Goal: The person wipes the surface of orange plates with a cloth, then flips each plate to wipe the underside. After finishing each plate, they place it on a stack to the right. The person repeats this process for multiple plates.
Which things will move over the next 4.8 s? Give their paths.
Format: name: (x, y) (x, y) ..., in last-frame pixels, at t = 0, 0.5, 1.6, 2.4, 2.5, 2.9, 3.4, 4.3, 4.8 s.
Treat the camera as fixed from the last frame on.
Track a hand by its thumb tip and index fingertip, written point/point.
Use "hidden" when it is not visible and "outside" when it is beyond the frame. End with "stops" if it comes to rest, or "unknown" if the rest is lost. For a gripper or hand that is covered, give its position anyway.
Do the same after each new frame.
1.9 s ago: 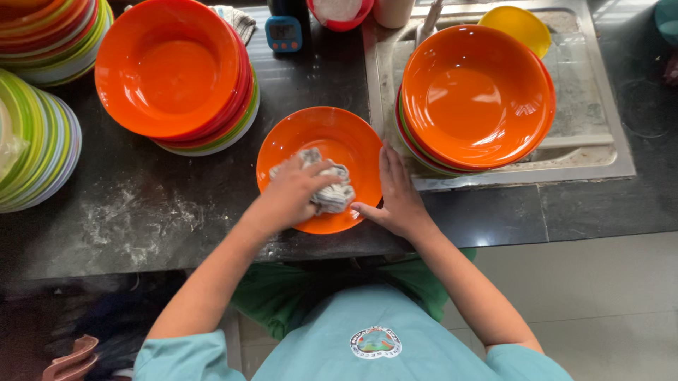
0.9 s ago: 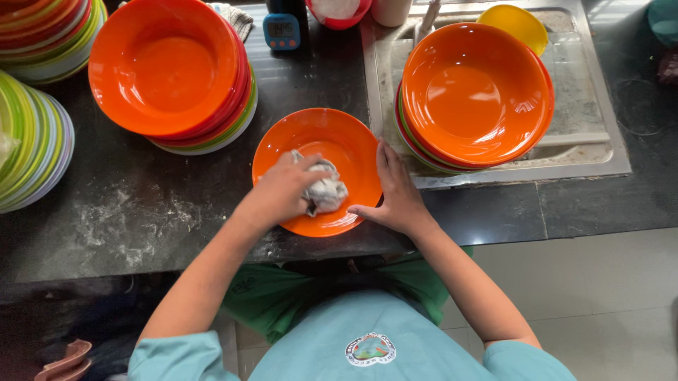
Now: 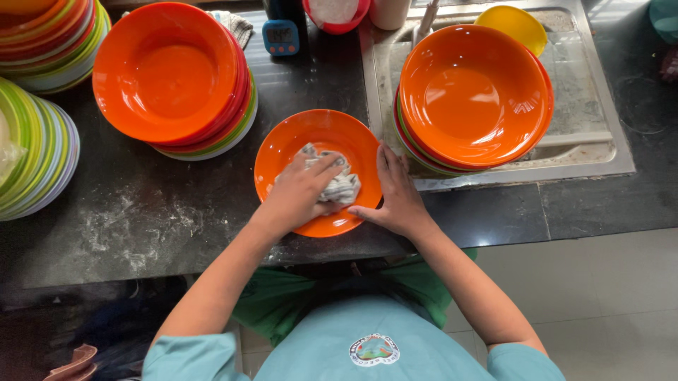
gray-white striped cloth: (327, 178) (327, 183) (320, 180) (335, 176) (330, 184) (336, 176) (334, 177) (335, 160) (334, 162)
left hand: (338, 209)/(341, 166) (333, 208)/(343, 170) (325, 208)/(337, 171) (347, 196)/(353, 159) (340, 210)/(346, 171) (347, 200)/(355, 160) (340, 202)/(354, 164) (344, 186)/(352, 140) (346, 189)/(351, 141)

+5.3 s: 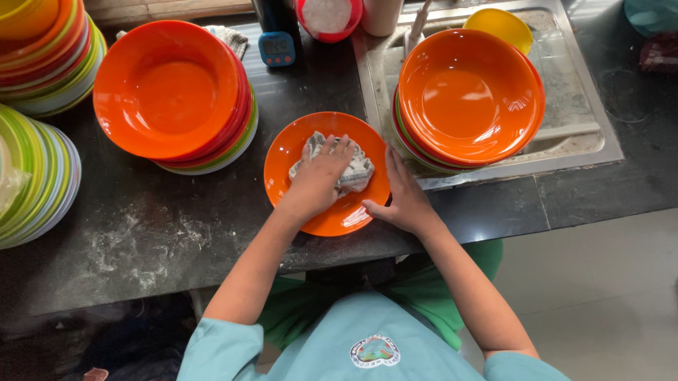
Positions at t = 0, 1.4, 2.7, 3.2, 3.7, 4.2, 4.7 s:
gray-white striped cloth: (335, 163) (327, 161) (322, 177) (323, 174) (332, 176) stops
left hand: (339, 189)/(352, 144) (338, 185)/(341, 141) (317, 204)/(337, 159) (310, 199)/(341, 155) (325, 203)/(350, 159) stops

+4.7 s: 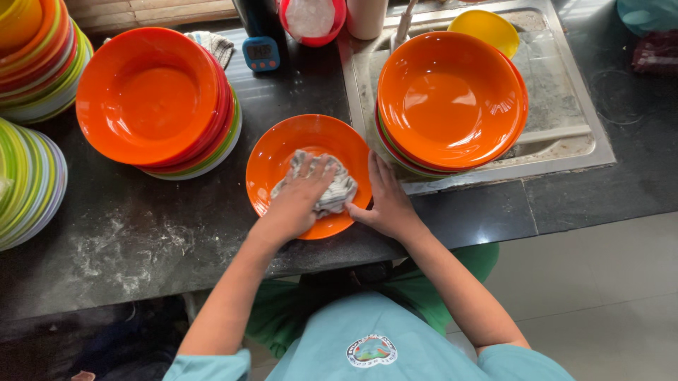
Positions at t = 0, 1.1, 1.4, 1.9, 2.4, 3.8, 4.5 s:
gray-white striped cloth: (318, 183) (316, 185) (324, 163) (318, 162) (313, 166) (310, 183) (316, 169)
left hand: (311, 208)/(336, 165) (300, 210)/(335, 170) (324, 187)/(344, 142) (314, 186)/(335, 142) (310, 188)/(330, 143) (306, 208)/(325, 163) (307, 191)/(334, 148)

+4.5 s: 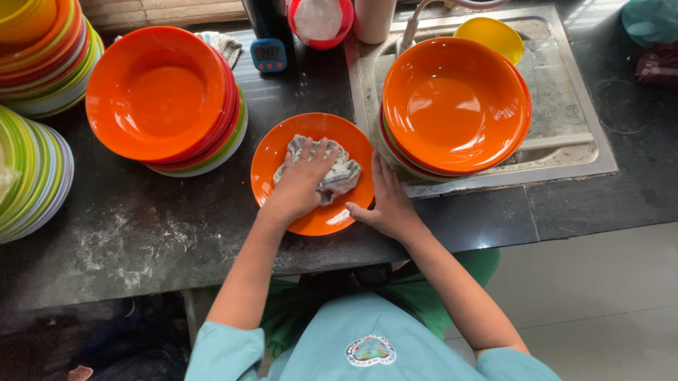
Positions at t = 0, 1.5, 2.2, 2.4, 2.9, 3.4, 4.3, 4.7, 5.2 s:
orange plate: (314, 174) (312, 172) (314, 169) (312, 171) (311, 172) (313, 174) (337, 178) (344, 169) (308, 189)
gray-white striped cloth: (320, 167) (310, 158) (330, 165) (311, 173) (308, 174) (308, 175) (298, 191) (332, 190) (239, 200)
left hand: (310, 189)/(338, 147) (323, 183)/(319, 131) (337, 192)/(349, 143) (310, 198)/(323, 152) (302, 195)/(322, 149) (297, 195)/(322, 148) (300, 212)/(302, 163) (346, 209)/(321, 169) (258, 210)/(273, 180)
right hand: (348, 209)/(379, 149) (347, 208)/(376, 148) (348, 205)/(377, 147) (349, 207)/(375, 149) (350, 207)/(372, 150) (350, 210)/(373, 148) (388, 200)/(390, 171) (386, 211)/(394, 184) (344, 244)/(318, 247)

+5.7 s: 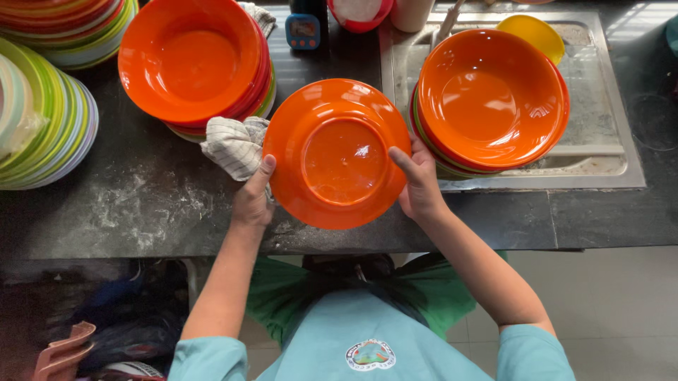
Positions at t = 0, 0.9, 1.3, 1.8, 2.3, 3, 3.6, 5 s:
orange plate: (338, 153) (331, 146) (326, 139) (326, 139) (327, 138) (324, 136) stops
gray-white striped cloth: (236, 147) (326, 116) (337, 133) (329, 127) (323, 129) (331, 118) (328, 114) (330, 110)
left hand: (268, 155)/(270, 135) (331, 128)/(328, 95) (337, 140)/(353, 116) (321, 175)/(313, 73) (311, 172)/(305, 74) (310, 171)/(307, 77) (310, 172)/(295, 72) (305, 171)/(295, 74)
right hand: (394, 153)/(392, 129) (360, 130)/(379, 109) (345, 132)/(361, 84) (331, 160)/(312, 108) (336, 156)/(331, 148) (328, 149)/(323, 116) (334, 139)/(329, 135) (330, 145)/(334, 82)

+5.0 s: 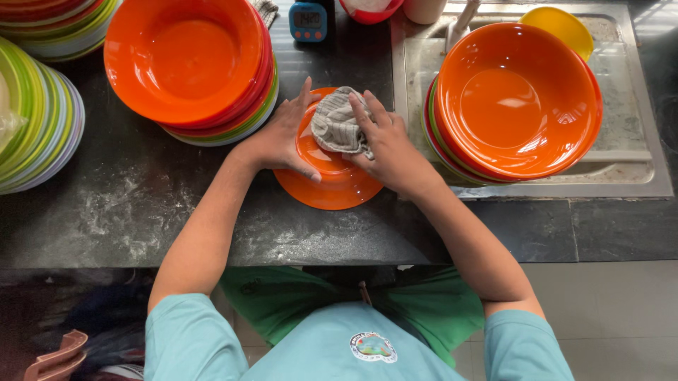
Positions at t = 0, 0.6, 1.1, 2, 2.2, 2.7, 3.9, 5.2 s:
gray-white striped cloth: (342, 124) (341, 141) (345, 139) (338, 144) (337, 141) (351, 130) (338, 133) (329, 144)
right hand: (343, 161)/(347, 93) (359, 171)/(349, 132) (363, 165)/(362, 136) (361, 162)/(337, 148) (351, 168)/(346, 148) (344, 146)/(340, 135) (338, 138)/(326, 114) (331, 167)/(336, 139)

